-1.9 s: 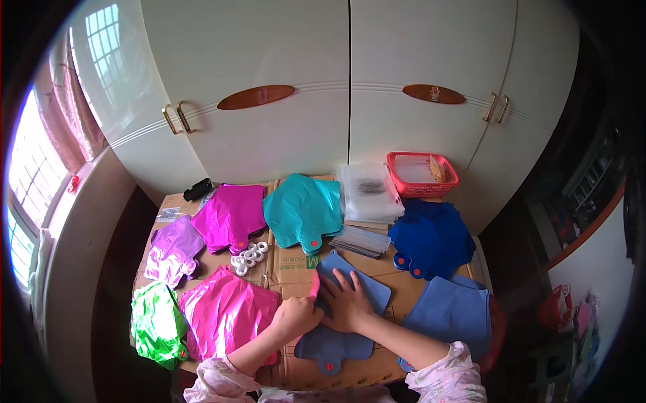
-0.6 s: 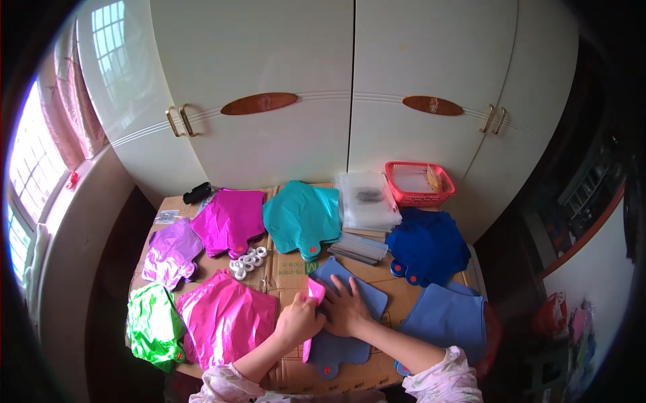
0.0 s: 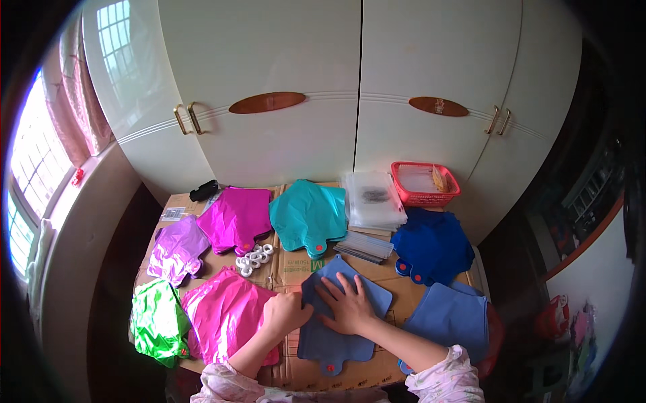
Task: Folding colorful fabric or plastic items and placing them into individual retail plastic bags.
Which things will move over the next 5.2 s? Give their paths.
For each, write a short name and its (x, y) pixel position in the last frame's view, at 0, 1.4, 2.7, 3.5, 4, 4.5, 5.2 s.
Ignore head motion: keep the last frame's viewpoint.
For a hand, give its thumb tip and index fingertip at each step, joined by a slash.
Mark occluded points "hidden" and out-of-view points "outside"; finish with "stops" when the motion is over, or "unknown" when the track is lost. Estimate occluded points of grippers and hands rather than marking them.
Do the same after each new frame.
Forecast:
left hand: (308, 307)/(296, 306) (309, 327)/(319, 295) (317, 329)/(323, 290) (318, 330)/(323, 292) (319, 327)/(320, 288) (318, 298)/(319, 268) (319, 360)/(320, 311)
right hand: (321, 317)/(320, 287) (332, 300)/(338, 296) (338, 299)/(341, 296) (322, 330)/(323, 310) (323, 337)/(327, 307) stops

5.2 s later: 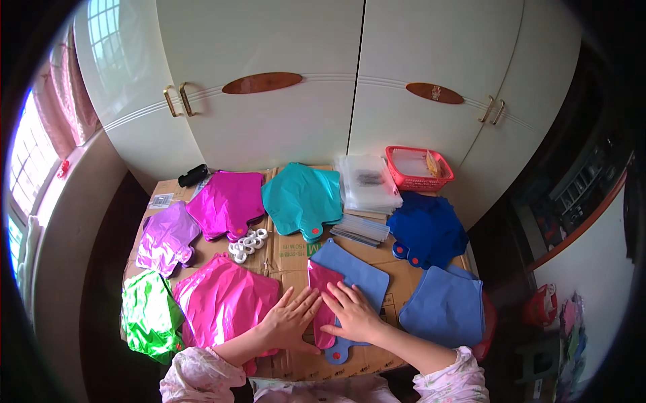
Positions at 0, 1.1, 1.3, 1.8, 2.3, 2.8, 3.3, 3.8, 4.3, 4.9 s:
stack of pink and blue foil balloons: (342, 299) (339, 318) (340, 318) (340, 318) (340, 319) (338, 319) (330, 317) stops
left hand: (320, 347)/(319, 296) (321, 351)/(333, 302) stops
right hand: (323, 326)/(326, 292) (348, 286)/(359, 269) (354, 293)/(363, 288) (344, 290)/(350, 266) (354, 294)/(361, 277) (360, 320)/(371, 312) (336, 340)/(339, 317) (335, 342)/(333, 322) (334, 345)/(333, 328) (333, 347)/(330, 332)

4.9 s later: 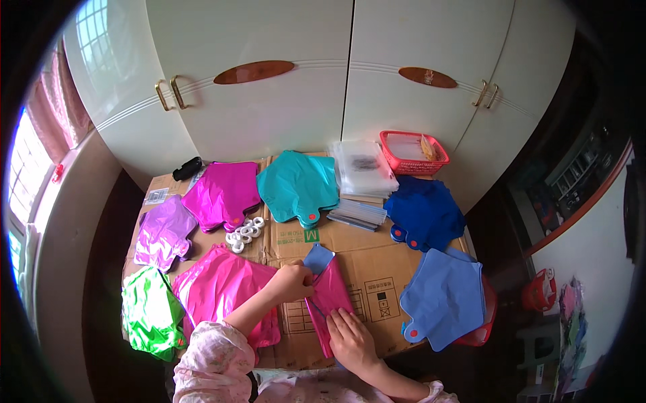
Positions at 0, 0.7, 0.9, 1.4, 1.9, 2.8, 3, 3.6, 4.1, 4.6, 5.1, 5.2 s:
left hand: (311, 291)/(304, 285) (309, 290)/(306, 282) (311, 284)/(308, 277) (334, 305)/(343, 288) (333, 283)/(334, 257) (332, 303)/(335, 257) (333, 304)/(335, 258) (333, 304)/(334, 258) (332, 295)/(334, 253) (342, 289)/(341, 254) (317, 281)/(292, 251) (319, 285)/(295, 253)
right hand: (334, 334)/(331, 319) (333, 336)/(330, 323) (333, 337)/(330, 323) (333, 337)/(330, 324) (333, 340)/(328, 323) (350, 284)/(349, 282) (349, 295)/(344, 285) (367, 345)/(357, 317) (342, 335)/(336, 324) (338, 333)/(333, 322) (340, 331)/(331, 314) (339, 332)/(330, 314)

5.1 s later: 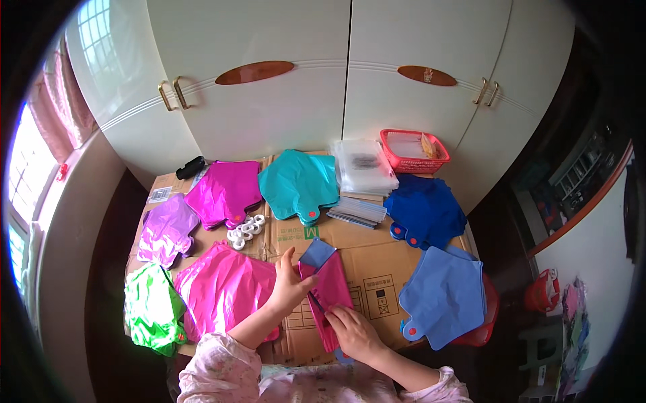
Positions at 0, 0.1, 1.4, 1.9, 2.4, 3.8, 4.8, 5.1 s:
left hand: (315, 278)/(292, 249) (318, 282)/(295, 251) (311, 323)/(309, 311) (304, 288)/(303, 264) (339, 294)/(337, 260) (310, 328)/(308, 315) (322, 326)/(324, 284) (321, 329)/(325, 285)
right hand: (338, 329)/(329, 312) (337, 329)/(329, 311) (331, 327)/(324, 313) (330, 327)/(324, 311) (330, 327)/(323, 312) (326, 312)/(319, 281) (368, 301)/(370, 286) (363, 309)/(368, 291)

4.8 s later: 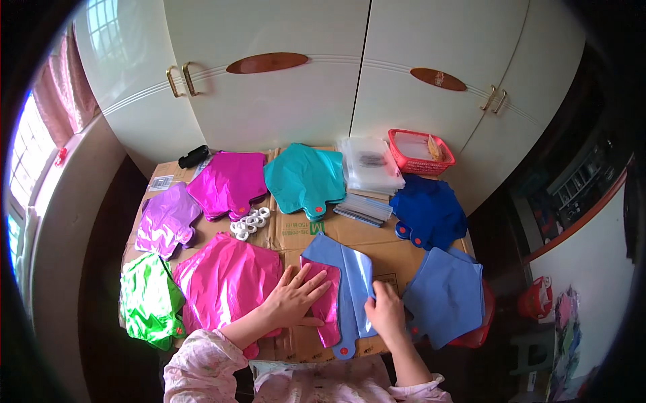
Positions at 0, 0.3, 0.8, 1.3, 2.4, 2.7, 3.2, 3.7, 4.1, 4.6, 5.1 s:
left hand: (324, 323)/(328, 280) (323, 326)/(329, 282) (323, 326)/(328, 283) (322, 324)/(328, 282) (320, 282)/(310, 284) (316, 282)/(310, 279) (310, 283)/(304, 279) (309, 285)/(303, 280) (309, 286)/(305, 281) (315, 292)/(320, 279) (338, 293)/(337, 279)
right hand: (371, 299)/(374, 284) (366, 307)/(372, 288) (365, 308)/(373, 304) (350, 320)/(354, 296) (336, 323)/(336, 307) (332, 323)/(335, 309) stops

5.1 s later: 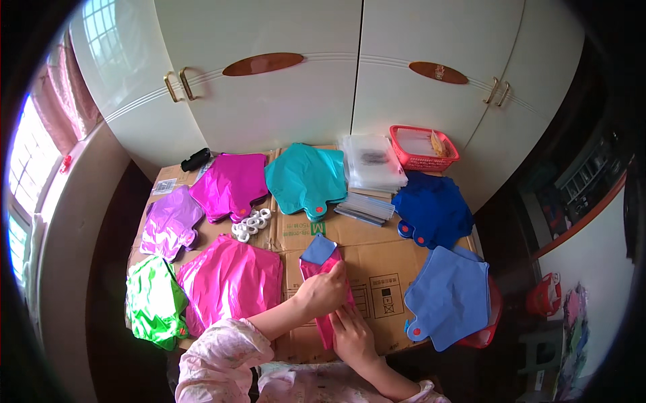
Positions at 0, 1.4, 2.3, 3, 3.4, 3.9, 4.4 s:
left hand: (340, 293)/(339, 279) (337, 269)/(340, 242) (336, 270)/(339, 241) (316, 297)/(300, 261) (318, 304)/(304, 298) stops
right hand: (336, 327)/(333, 311) (345, 282)/(341, 268) (338, 332)/(340, 320) (337, 326)/(330, 311) (337, 328)/(329, 313) (332, 325)/(337, 306) (333, 324)/(338, 306)

